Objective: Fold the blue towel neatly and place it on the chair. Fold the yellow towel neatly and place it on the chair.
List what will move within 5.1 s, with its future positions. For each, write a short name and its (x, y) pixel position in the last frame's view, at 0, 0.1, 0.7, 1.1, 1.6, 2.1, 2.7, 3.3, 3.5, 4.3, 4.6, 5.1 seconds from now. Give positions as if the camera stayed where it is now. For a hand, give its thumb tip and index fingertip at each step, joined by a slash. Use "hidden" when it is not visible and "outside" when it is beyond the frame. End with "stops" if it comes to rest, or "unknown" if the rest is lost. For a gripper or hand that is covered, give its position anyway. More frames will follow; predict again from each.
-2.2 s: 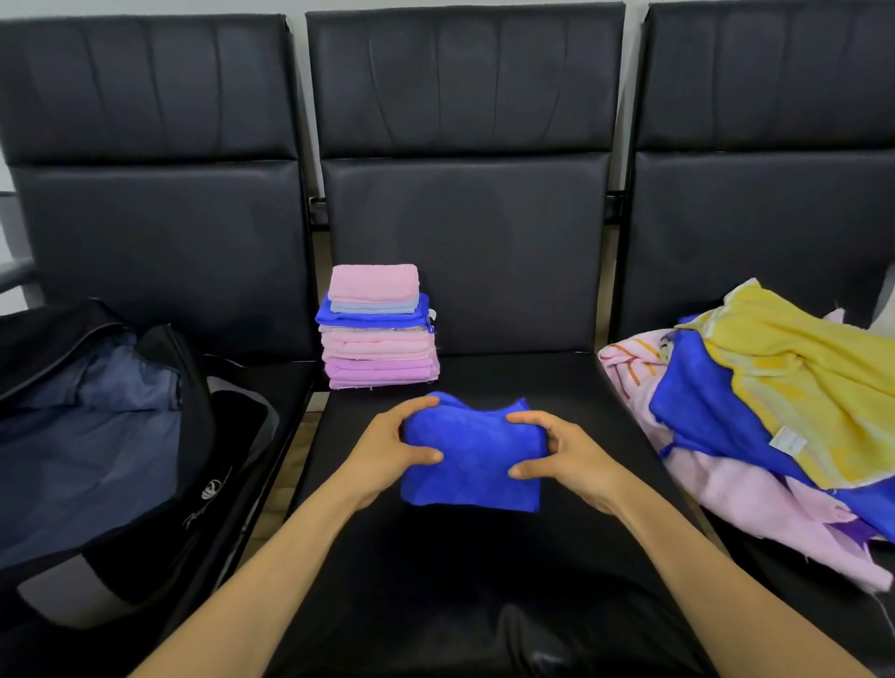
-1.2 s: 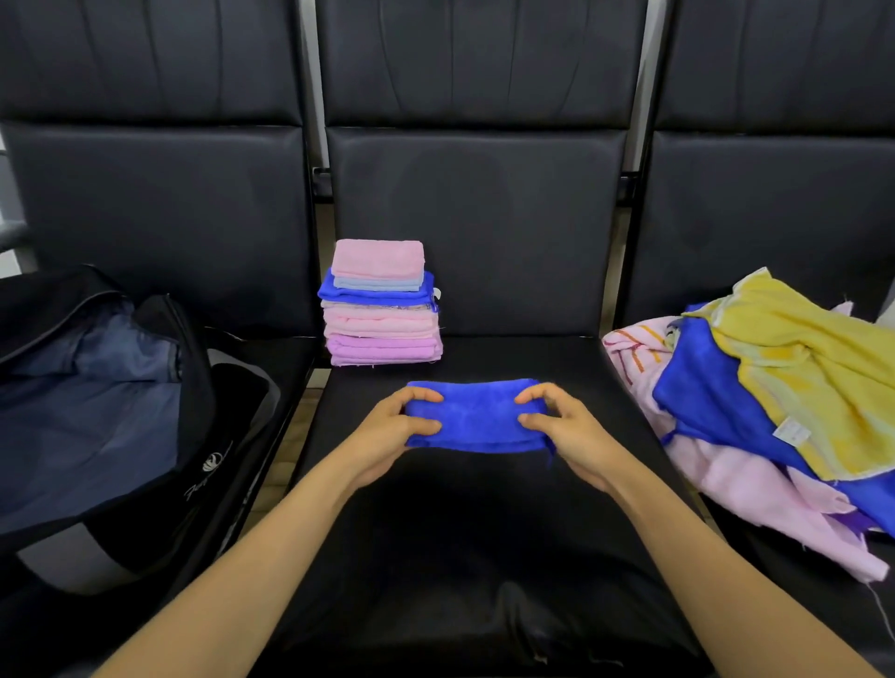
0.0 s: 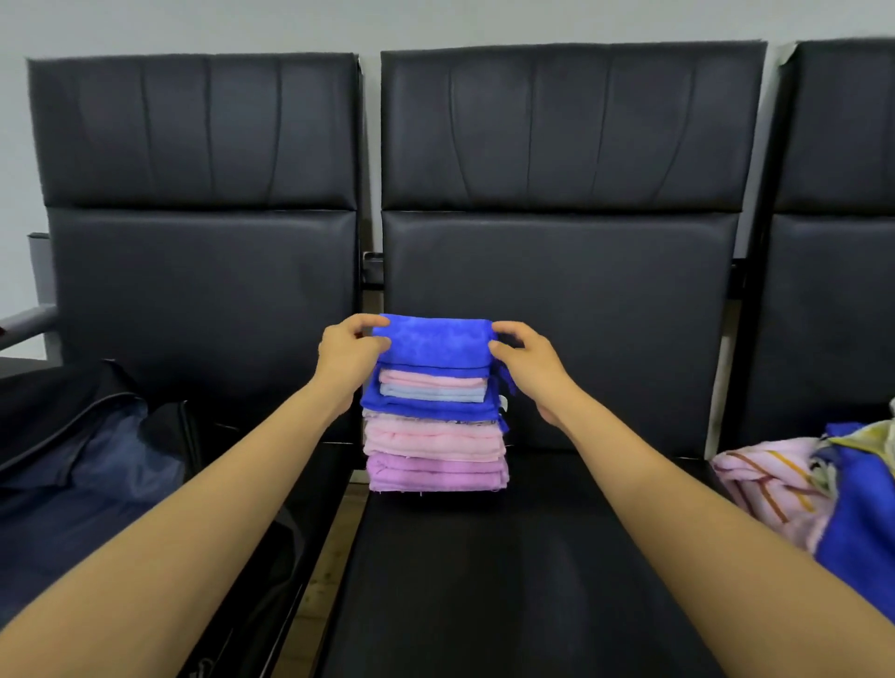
yellow towel: (874, 439) (874, 439) (874, 439) outside outside outside (841, 518) (658, 640) (658, 646) outside outside outside
left hand: (381, 341)/(388, 321) (391, 344)/(400, 326) (827, 579)/(840, 558) outside outside outside (764, 424)/(776, 431) (542, 543)/(618, 590) (580, 578)/(631, 623) (613, 666)/(574, 630) outside outside
right hand: (494, 340)/(490, 324) (511, 345)/(507, 326) outside outside outside outside outside outside/(575, 647) (583, 647)/(570, 628) (651, 677)/(646, 642) outside outside/(653, 676)

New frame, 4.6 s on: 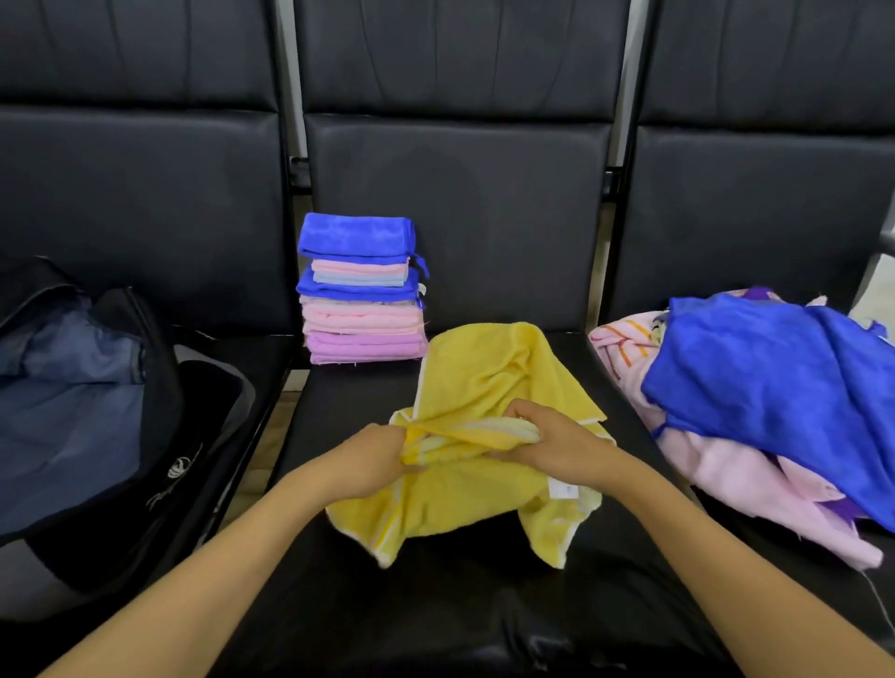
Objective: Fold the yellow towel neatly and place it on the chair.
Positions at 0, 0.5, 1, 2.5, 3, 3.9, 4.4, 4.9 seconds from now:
yellow towel: (475, 433) (481, 434) (489, 433) (490, 485) (516, 440) (494, 367) (481, 513) (469, 496)
left hand: (427, 460)/(417, 469) (442, 495)/(409, 477) (477, 464)/(479, 429) (420, 458)/(411, 444) (424, 425)/(441, 384) (393, 364)/(396, 348) (413, 505)/(376, 511) (357, 484)/(348, 468)
right hand: (486, 454)/(495, 435) (515, 450)/(511, 442) (518, 416)/(523, 405) (530, 504)/(509, 450) (578, 422)/(567, 384) (599, 352)/(583, 329) (545, 504)/(544, 483) (544, 490)/(535, 472)

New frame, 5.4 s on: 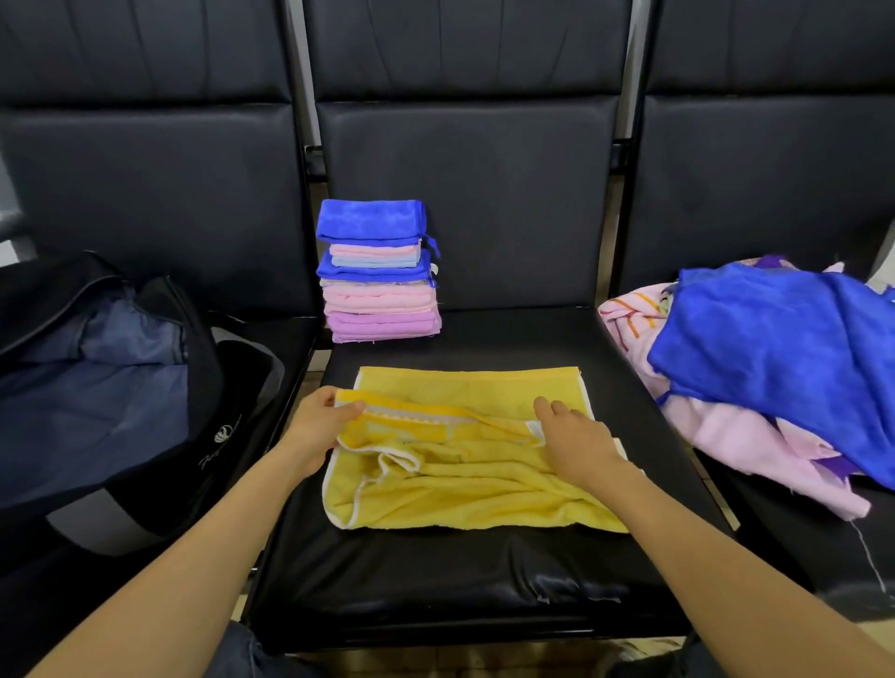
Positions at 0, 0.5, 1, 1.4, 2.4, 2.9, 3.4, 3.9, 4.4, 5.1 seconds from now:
yellow towel: (468, 452) (478, 452) (482, 457) (482, 454) (514, 353) (489, 304) (486, 472) (482, 442) (477, 447) (531, 434)
left hand: (363, 403)/(359, 399) (367, 388)/(363, 391) (375, 370)/(366, 371) (384, 367)/(377, 368) (319, 147)/(312, 160) (311, 178)/(298, 204) (354, 426)/(339, 435) (369, 366)/(359, 383) (384, 427)/(354, 419) (519, 382)/(525, 343)
right hand: (547, 434)/(537, 405) (562, 413)/(558, 411) (557, 374)/(562, 366) (565, 397)/(568, 388) (732, 178)/(761, 180) (678, 219)/(704, 215) (630, 447)/(652, 439) (595, 380)/(603, 378) (568, 407)/(569, 395) (578, 415)/(568, 411)

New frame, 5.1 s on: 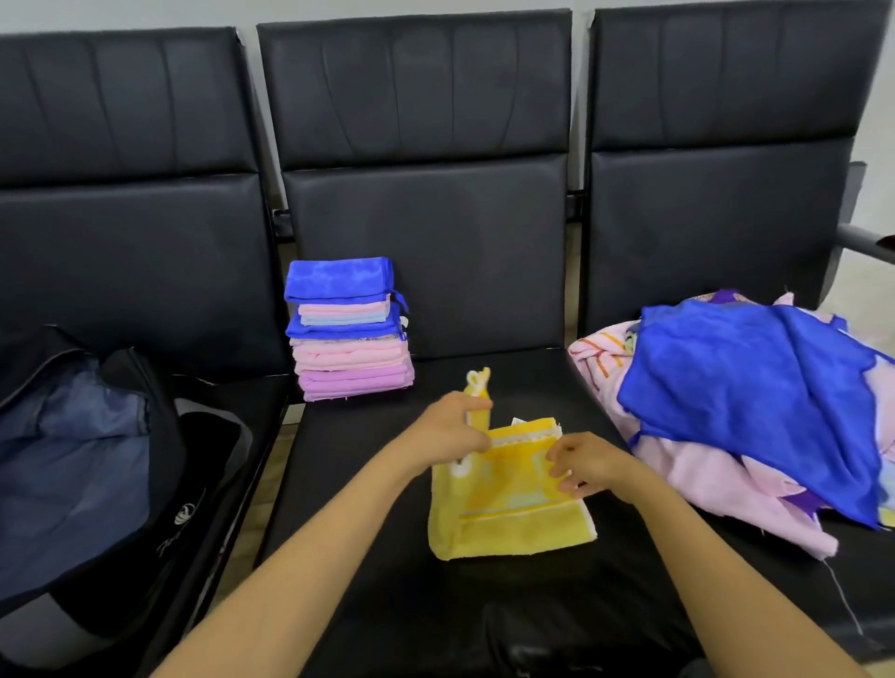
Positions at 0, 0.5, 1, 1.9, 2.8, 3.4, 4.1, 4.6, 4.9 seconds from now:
yellow towel: (506, 489) (513, 490) (513, 489) (454, 466) (450, 437) (385, 282) (353, 273) stops
left hand: (488, 439)/(493, 396) (516, 466)/(523, 432) (495, 471)/(483, 462) (416, 505)/(411, 416) (390, 426)/(384, 425) (329, 279)/(321, 275) (299, 259)/(293, 266) (300, 249)/(275, 267) (303, 256)/(278, 245)
right hand: (552, 465)/(543, 460) (547, 455)/(555, 461) (548, 473)/(556, 461) (482, 485)/(469, 417) (487, 413)/(490, 406) (410, 278)/(433, 253) (375, 255)/(390, 245) (368, 246)/(399, 243) (365, 246)/(378, 227)

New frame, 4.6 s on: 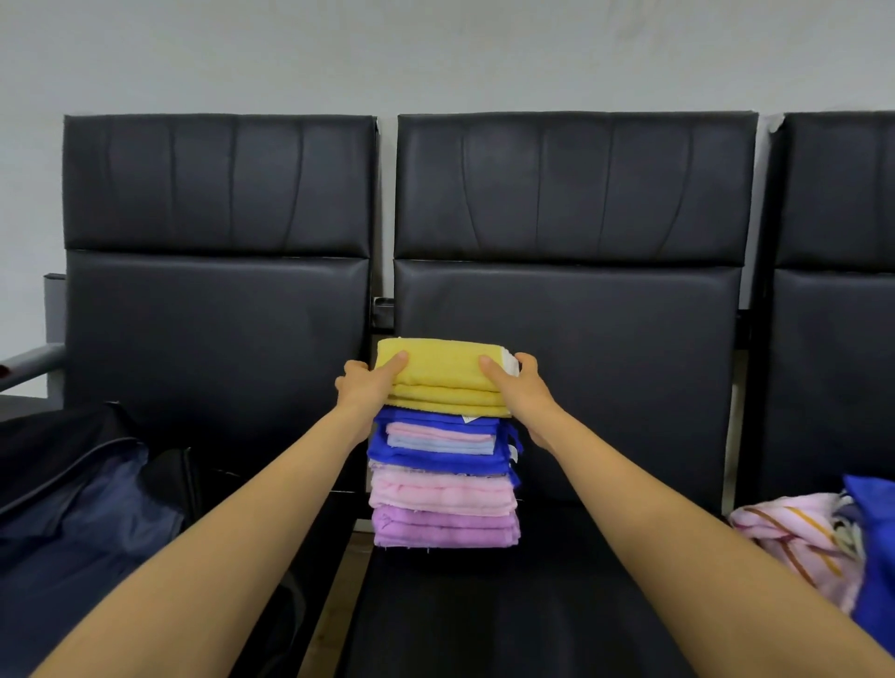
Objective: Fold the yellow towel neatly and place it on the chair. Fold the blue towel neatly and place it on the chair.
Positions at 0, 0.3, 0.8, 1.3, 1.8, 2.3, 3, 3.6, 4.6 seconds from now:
blue towel: (875, 545) (875, 545) (875, 545) (875, 545) (875, 545) outside outside (681, 591) (667, 650)
left hand: (401, 349)/(364, 364) (408, 362)/(380, 345) (393, 388)/(381, 386) (384, 392)/(363, 376) (766, 544)/(756, 525) outside outside (811, 366)/(782, 387) (430, 451)/(435, 468)
right hand: (484, 356)/(515, 352) (485, 359)/(502, 335) (485, 393)/(469, 366) (501, 402)/(496, 357) (881, 547)/(856, 511) outside outside outside outside

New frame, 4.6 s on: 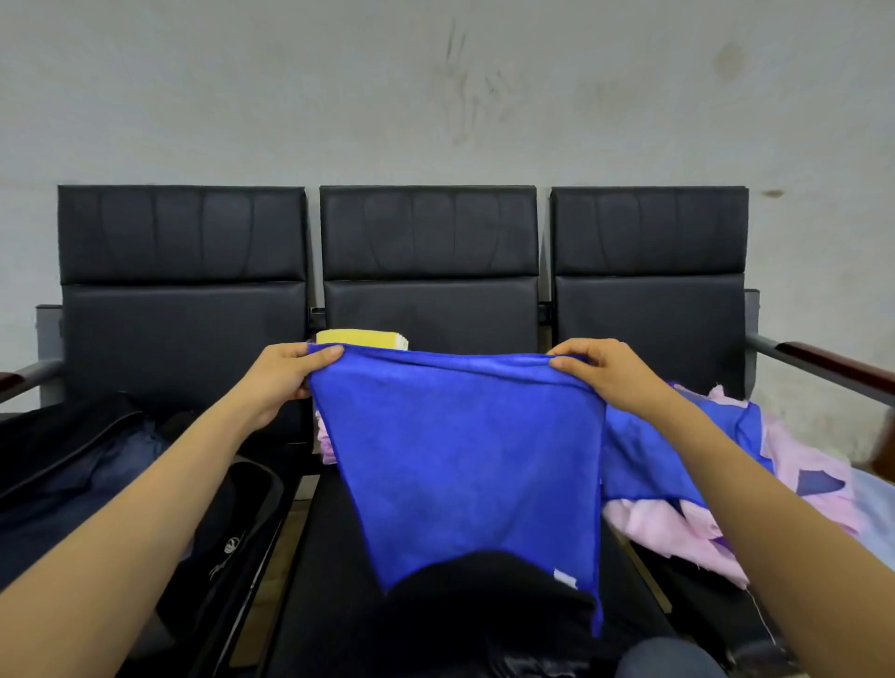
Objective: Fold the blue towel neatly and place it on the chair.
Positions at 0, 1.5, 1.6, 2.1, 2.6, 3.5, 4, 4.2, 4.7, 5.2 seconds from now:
blue towel: (468, 454) (447, 566) (446, 564) (448, 569) (440, 560) (489, 560) (482, 569) (466, 566) (460, 559) (459, 530)
left hand: (342, 348)/(345, 358) (361, 510)/(360, 520) (362, 502)/(363, 512) (376, 531)/(339, 516) (363, 508)/(377, 501) (462, 526)/(459, 509) (445, 558)/(449, 548) (414, 520)/(405, 480) (429, 553)/(402, 541) (422, 542)/(420, 499)
right hand: (553, 359)/(544, 365) (536, 521)/(537, 522) (530, 512)/(532, 515) (514, 505)/(517, 491) (478, 555)/(472, 528) (519, 539)/(518, 528) (498, 517)/(490, 487) (496, 527)/(503, 521) (486, 541)/(495, 531) (496, 522)/(484, 490)

